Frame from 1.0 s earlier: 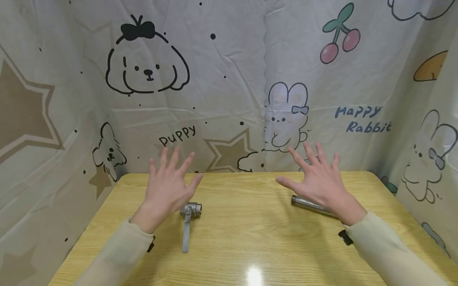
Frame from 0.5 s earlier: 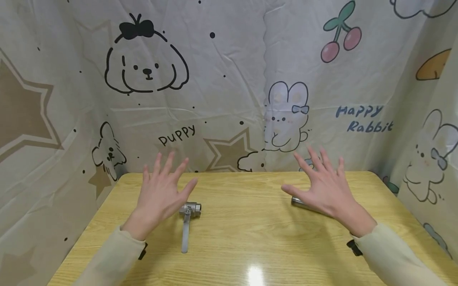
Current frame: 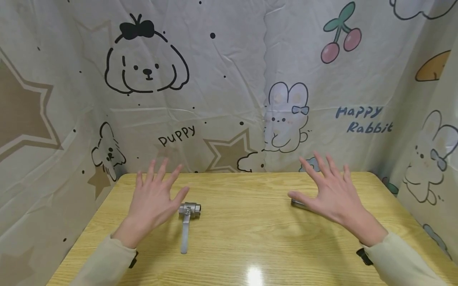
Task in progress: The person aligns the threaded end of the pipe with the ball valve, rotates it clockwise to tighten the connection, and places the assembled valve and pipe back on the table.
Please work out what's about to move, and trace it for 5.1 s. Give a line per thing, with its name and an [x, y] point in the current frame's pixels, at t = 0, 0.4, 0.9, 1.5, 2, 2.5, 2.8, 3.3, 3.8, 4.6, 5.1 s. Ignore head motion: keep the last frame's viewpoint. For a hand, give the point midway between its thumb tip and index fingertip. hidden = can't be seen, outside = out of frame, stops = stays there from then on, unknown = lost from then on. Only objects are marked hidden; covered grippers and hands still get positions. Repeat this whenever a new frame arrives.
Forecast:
threaded steel pipe: [299, 204] [299, 204] [299, 204] [299, 204] [299, 204] [299, 204] [299, 204] [311, 205] [312, 204] [317, 206] [321, 207]
left hand: [186, 175] [181, 180] [176, 191] [183, 205] [186, 208] [189, 208] stops
right hand: [294, 174] [297, 178] [299, 181] [308, 194] [316, 203] [319, 207] [319, 208] [320, 209] [320, 210] [323, 208] [323, 207]

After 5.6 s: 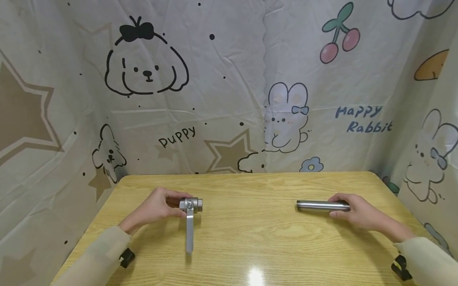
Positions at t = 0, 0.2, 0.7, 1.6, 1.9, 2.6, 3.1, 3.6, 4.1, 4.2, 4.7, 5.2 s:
metal ball valve with lever handle: [190, 207] [191, 205] [200, 207] [214, 218] [218, 220] [222, 220] stops
threaded steel pipe: [323, 206] [321, 206] [307, 205] [281, 212] [276, 213] [270, 218] [269, 218] [269, 218] [269, 218] [269, 218] [270, 218] [271, 222]
left hand: [191, 205] [192, 202] [200, 204] [214, 215] [216, 217] [220, 218] stops
right hand: [323, 207] [321, 207] [308, 205] [284, 212] [279, 213] [273, 217] [272, 218] [272, 218] [272, 218] [272, 218] [272, 218] [277, 220]

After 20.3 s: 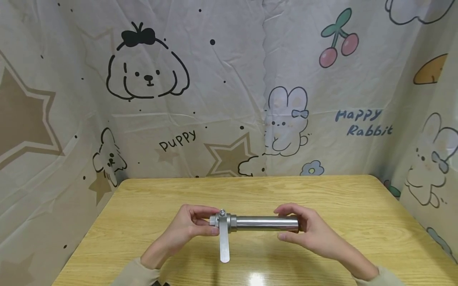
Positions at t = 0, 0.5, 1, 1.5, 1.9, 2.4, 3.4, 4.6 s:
metal ball valve with lever handle: [223, 222] [223, 223] [224, 224] [225, 224] [227, 226] [224, 228] [224, 230] [224, 232]
threaded steel pipe: [267, 223] [266, 223] [267, 224] [266, 225] [266, 227] [262, 233] [260, 235] [260, 236]
right hand: [275, 221] [276, 222] [276, 223] [276, 225] [276, 228] [273, 239] stops

